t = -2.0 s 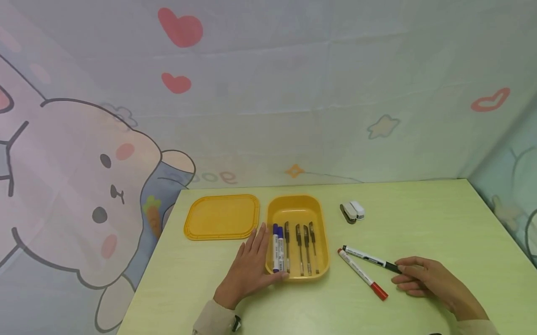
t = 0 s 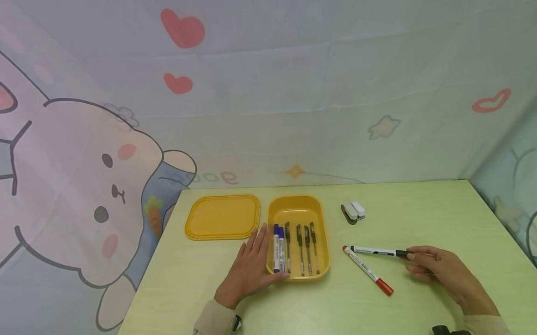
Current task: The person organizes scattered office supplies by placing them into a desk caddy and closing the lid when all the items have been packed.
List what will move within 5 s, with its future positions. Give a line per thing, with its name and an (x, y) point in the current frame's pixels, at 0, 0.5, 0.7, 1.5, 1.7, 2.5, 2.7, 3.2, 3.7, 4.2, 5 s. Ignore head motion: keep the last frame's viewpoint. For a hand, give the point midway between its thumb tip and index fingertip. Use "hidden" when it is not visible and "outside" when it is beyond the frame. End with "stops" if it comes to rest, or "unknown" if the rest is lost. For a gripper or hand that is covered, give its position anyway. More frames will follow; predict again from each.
white marker with black cap: (381, 251) (383, 248) (383, 244) (373, 234) (366, 231) (337, 227) (329, 228) (312, 232) (300, 239) (295, 244) (290, 251)
right hand: (395, 247) (397, 239) (398, 235) (387, 218) (380, 213) (349, 205) (340, 204) (320, 206) (306, 211) (297, 215) (288, 222)

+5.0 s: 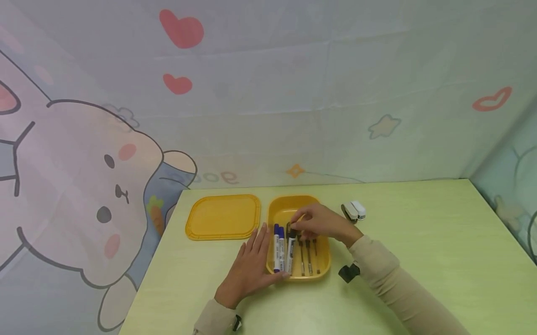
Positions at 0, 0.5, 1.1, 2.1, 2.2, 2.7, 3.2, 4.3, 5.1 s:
white marker with black cap: (290, 251) (284, 248) (286, 238) (295, 237) stops
right hand: (288, 222) (286, 222) (292, 220) (321, 223) (324, 223) (340, 227) (353, 233) (375, 261) (388, 273)

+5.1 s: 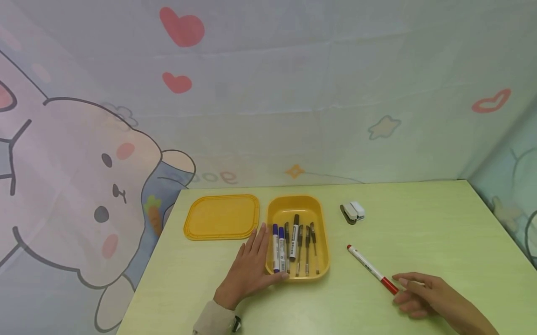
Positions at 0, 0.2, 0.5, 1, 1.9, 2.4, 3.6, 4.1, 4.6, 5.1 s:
white marker with red cap: (373, 269) (372, 269) (371, 267) (370, 265) (372, 266) (377, 258) (355, 232) (337, 229) (325, 235) (319, 242)
right hand: (387, 274) (386, 273) (383, 272) (380, 277) (383, 276) (389, 257) (365, 210) (342, 205) (325, 206) (314, 211)

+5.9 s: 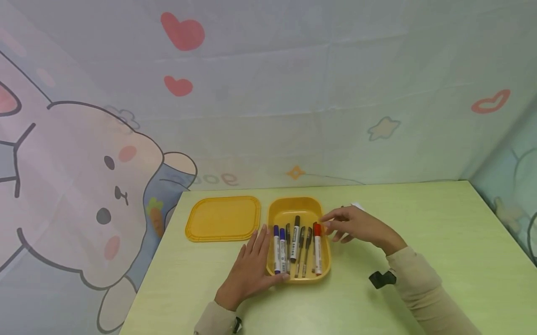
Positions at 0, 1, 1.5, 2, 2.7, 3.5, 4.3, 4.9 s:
right hand: (319, 220) (342, 211) (350, 209) (357, 208) (359, 208) (355, 206) (357, 206) (359, 201)

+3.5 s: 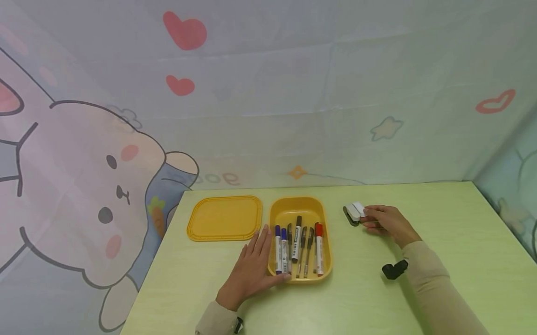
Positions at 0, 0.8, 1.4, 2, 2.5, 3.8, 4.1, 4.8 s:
small white stapler: (361, 210) (362, 209) (363, 206) (351, 200) (337, 199) (301, 208) (296, 210) (285, 220)
right hand: (357, 207) (359, 206) (361, 202) (352, 195) (338, 194) (304, 201) (299, 202) (294, 202)

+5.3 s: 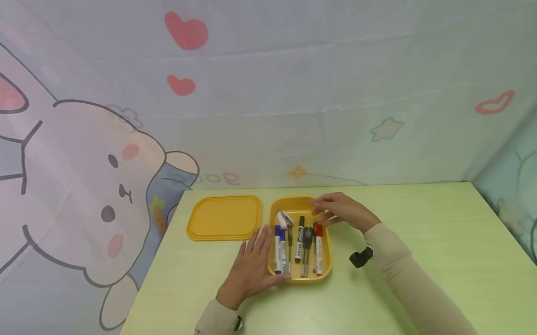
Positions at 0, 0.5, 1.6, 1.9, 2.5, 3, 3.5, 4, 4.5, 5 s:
small gray and black stapler: (351, 216) (351, 216) (351, 216) (351, 216) (352, 215) (350, 215) (350, 215) (348, 210) (338, 203) (326, 201)
right hand: (309, 202) (328, 201) (354, 205) (356, 207) (354, 209) (348, 209) (350, 208) (350, 204) (341, 198) (330, 195)

